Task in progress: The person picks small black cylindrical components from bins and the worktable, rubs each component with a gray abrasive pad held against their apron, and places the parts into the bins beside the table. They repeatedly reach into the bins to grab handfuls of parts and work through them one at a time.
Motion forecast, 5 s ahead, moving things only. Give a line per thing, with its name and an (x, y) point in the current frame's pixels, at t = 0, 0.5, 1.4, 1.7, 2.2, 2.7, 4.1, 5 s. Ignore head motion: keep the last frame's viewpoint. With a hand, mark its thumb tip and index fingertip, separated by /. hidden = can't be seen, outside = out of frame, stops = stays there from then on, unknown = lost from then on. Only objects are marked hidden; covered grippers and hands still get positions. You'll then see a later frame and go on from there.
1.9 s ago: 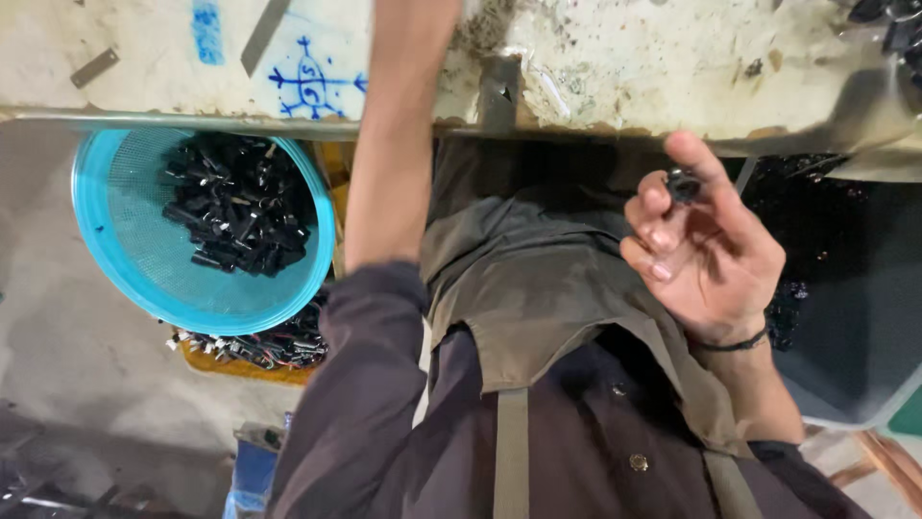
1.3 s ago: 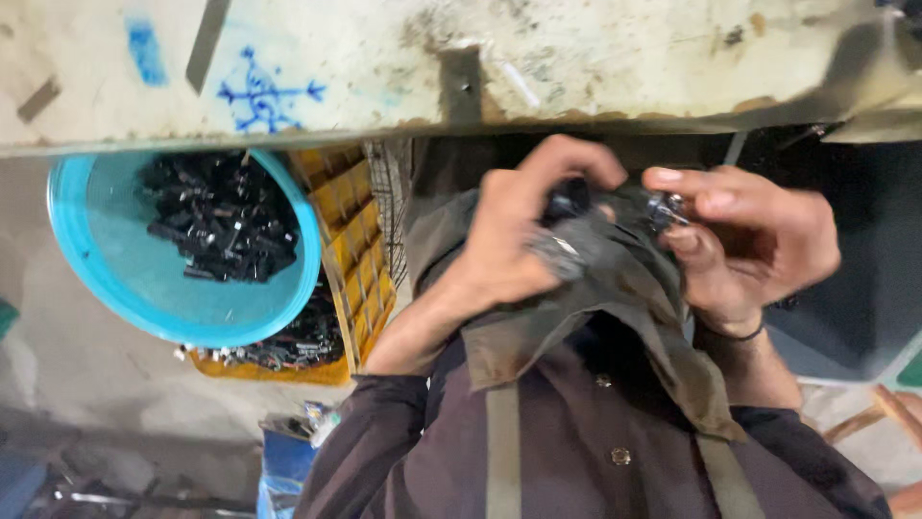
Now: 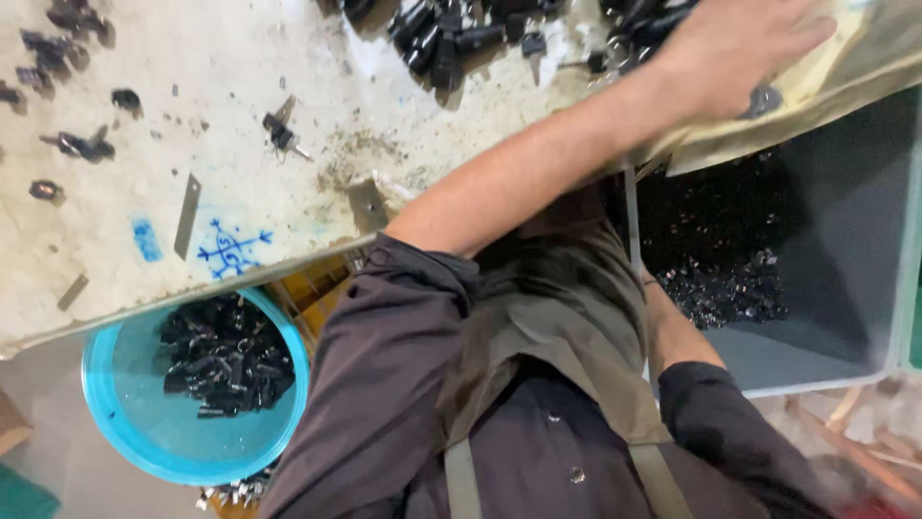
handful of small black switch inserts: hidden hidden (821, 246) (864, 240) (668, 265) (586, 316) (595, 292) (568, 283)
black cylindrical lock housing: hidden hidden hidden (322, 49) (514, 291) (515, 310) hidden hidden
small round black switch insert: hidden hidden hidden hidden (623, 267) (537, 310) hidden hidden
small round black switch insert: hidden hidden hidden hidden hidden hidden (606, 250) (525, 308)
right hand: (604, 202)/(602, 188) (606, 180)/(594, 175) (920, 196)/(882, 192) outside/(921, 197) (642, 260)/(648, 253) (529, 302)/(539, 292) (627, 225)/(594, 230) (541, 311)/(534, 294)

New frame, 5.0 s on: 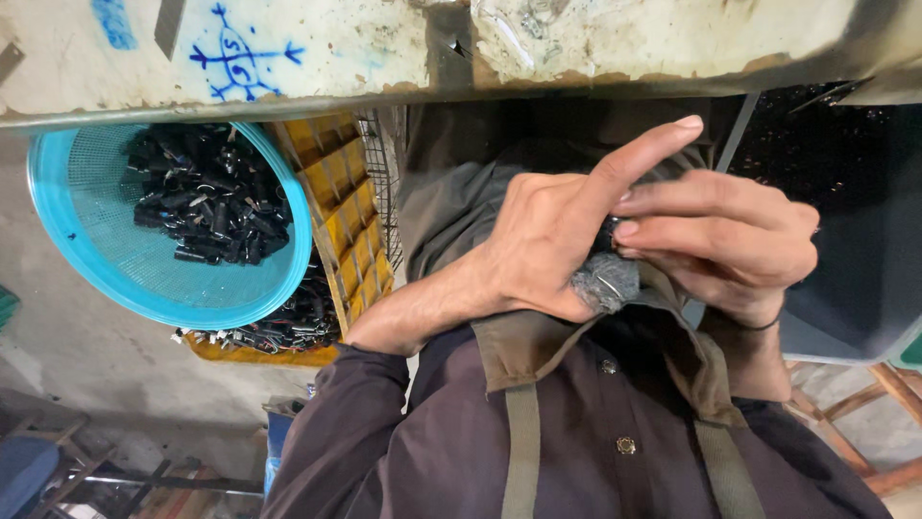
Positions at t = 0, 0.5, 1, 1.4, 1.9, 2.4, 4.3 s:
black cylindrical lock housing: hidden hidden hidden (479, 129) (610, 215) (598, 203) hidden
small round black switch insert: hidden (677, 151) (694, 154) (709, 156) (691, 196) (694, 195) hidden
left hand: (618, 277)/(650, 132) (368, 221)/(315, 138) outside (481, 167)/(527, 138) (646, 226)/(633, 157) (631, 232)/(635, 147) outside
right hand: (635, 238)/(641, 216) (688, 140)/(684, 119) (729, 141)/(692, 93) (752, 111)/(698, 119) (723, 205)/(732, 170) (712, 205)/(715, 187) (723, 191)/(708, 176)

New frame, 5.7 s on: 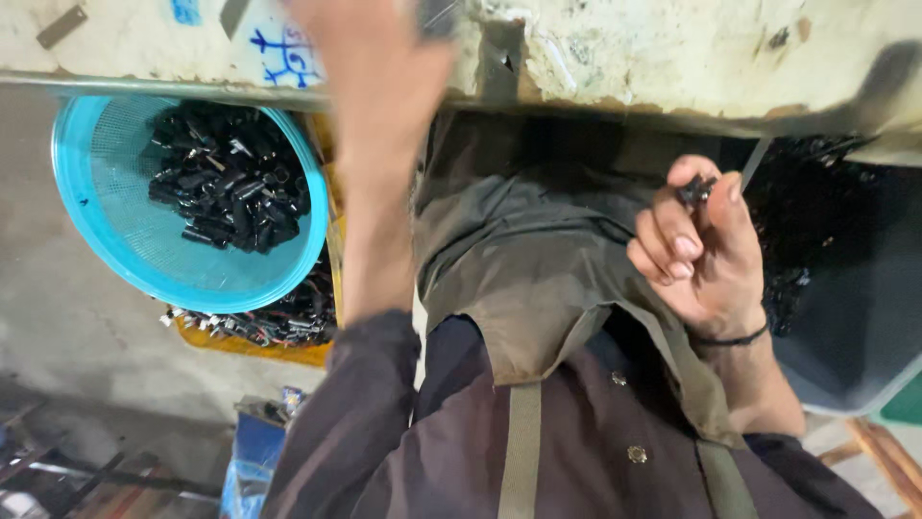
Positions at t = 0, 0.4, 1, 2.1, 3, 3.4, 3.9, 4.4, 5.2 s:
black cylindrical lock housing: hidden outside (643, 248) hidden hidden hidden hidden hidden hidden
small round black switch insert: (696, 192) (757, 178) (657, 247) hidden hidden hidden hidden hidden hidden
black cylindrical lock housing: hidden hidden hidden hidden outside (578, 173) (620, 229) (626, 275) hidden
handful of small black switch inserts: hidden hidden hidden hidden outside (918, 281) (717, 223) hidden hidden
right hand: (743, 177)/(686, 175) (804, 200)/(770, 176) (660, 246)/(672, 234) (679, 170)/(689, 161) outside outside (708, 214)/(694, 205) (649, 280)/(665, 273) (739, 197)/(699, 180)

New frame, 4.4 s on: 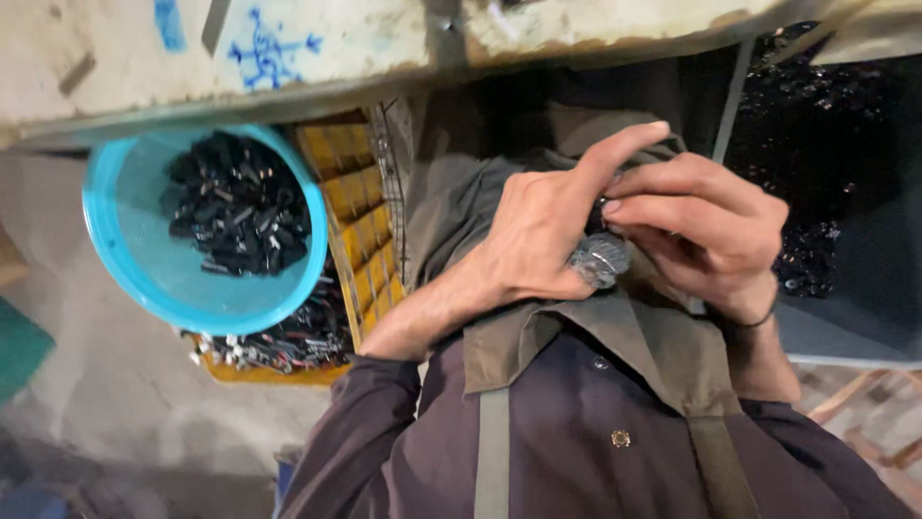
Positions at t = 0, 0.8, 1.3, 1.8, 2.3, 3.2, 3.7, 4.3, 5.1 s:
handful of small black switch inserts: hidden hidden hidden hidden hidden (699, 141) (715, 158) (688, 162) (649, 167)
black cylindrical lock housing: hidden outside (442, 27) (589, 162) (583, 194) hidden hidden hidden hidden
small round black switch insert: hidden (661, 126) (655, 99) (620, 145) (598, 191) hidden hidden hidden hidden
small round black switch insert: hidden hidden hidden hidden hidden (706, 71) (745, 97) (598, 183) hidden
left hand: (602, 256)/(630, 130) (414, 83)/outside (471, 60)/(465, 19) (616, 180)/(603, 120) (596, 242)/(615, 80) (338, 197)/(285, 136) (501, 10)/outside (591, 232)/(598, 85) unknown
right hand: (620, 218)/(631, 204) (688, 117)/(647, 111) (683, 112)/(683, 86) (613, 158)/(625, 130) (605, 199)/(610, 177) (741, 87)/(718, 43) (782, 100)/(745, 70) (601, 192)/(614, 172) (676, 123)/(627, 97)

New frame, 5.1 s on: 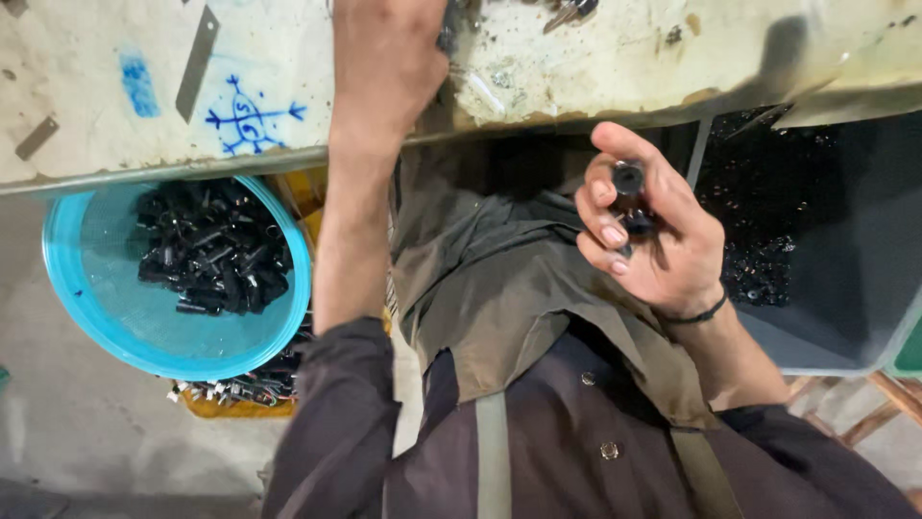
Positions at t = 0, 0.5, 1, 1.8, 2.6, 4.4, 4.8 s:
black cylindrical lock housing: hidden (455, 134) (576, 262) hidden hidden hidden hidden
small round black switch insert: (627, 177) (671, 208) (593, 257) hidden hidden hidden hidden
black cylindrical lock housing: hidden hidden hidden hidden hidden (376, 71) (561, 245)
small round black switch insert: hidden hidden hidden hidden hidden (670, 182) (578, 241)
right hand: (660, 185)/(612, 156) (717, 207)/(706, 182) (593, 254)/(614, 244) (555, 295)/(542, 266) (698, 171)/(688, 155) (694, 180)/(670, 149) (587, 253)/(598, 234)

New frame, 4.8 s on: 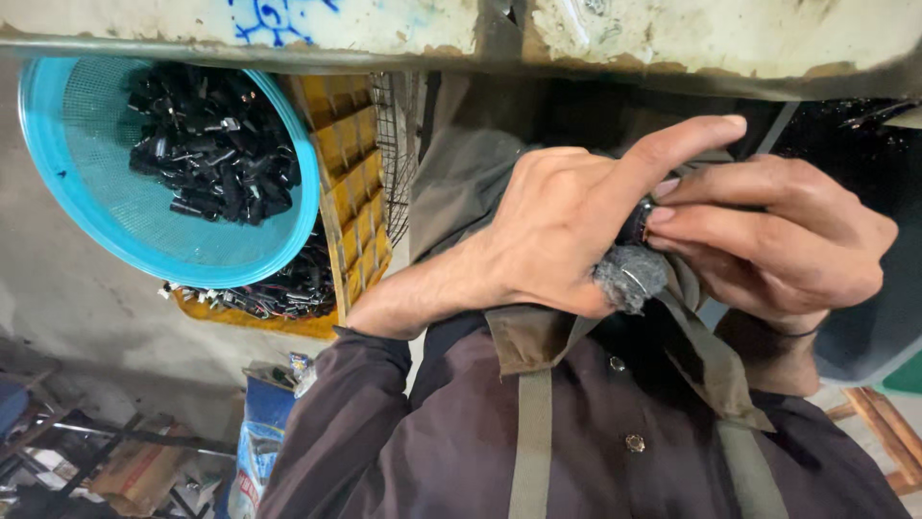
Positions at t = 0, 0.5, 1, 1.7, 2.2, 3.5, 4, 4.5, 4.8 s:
black cylindrical lock housing: hidden hidden hidden (652, 218) (637, 234) hidden hidden hidden hidden
small round black switch insert: hidden (773, 122) (811, 146) (664, 217) (655, 228) hidden hidden hidden hidden
handful of small black switch inserts: hidden hidden hidden hidden hidden hidden (871, 189) outside outside
left hand: (626, 262)/(683, 113) (356, 181)/(292, 86) unknown
right hand: (652, 236)/(675, 218) (725, 144)/(776, 62) (832, 154)/(804, 126) (675, 231)/(690, 211) (639, 235)/(660, 214) (713, 101)/(718, 79) outside outside outside

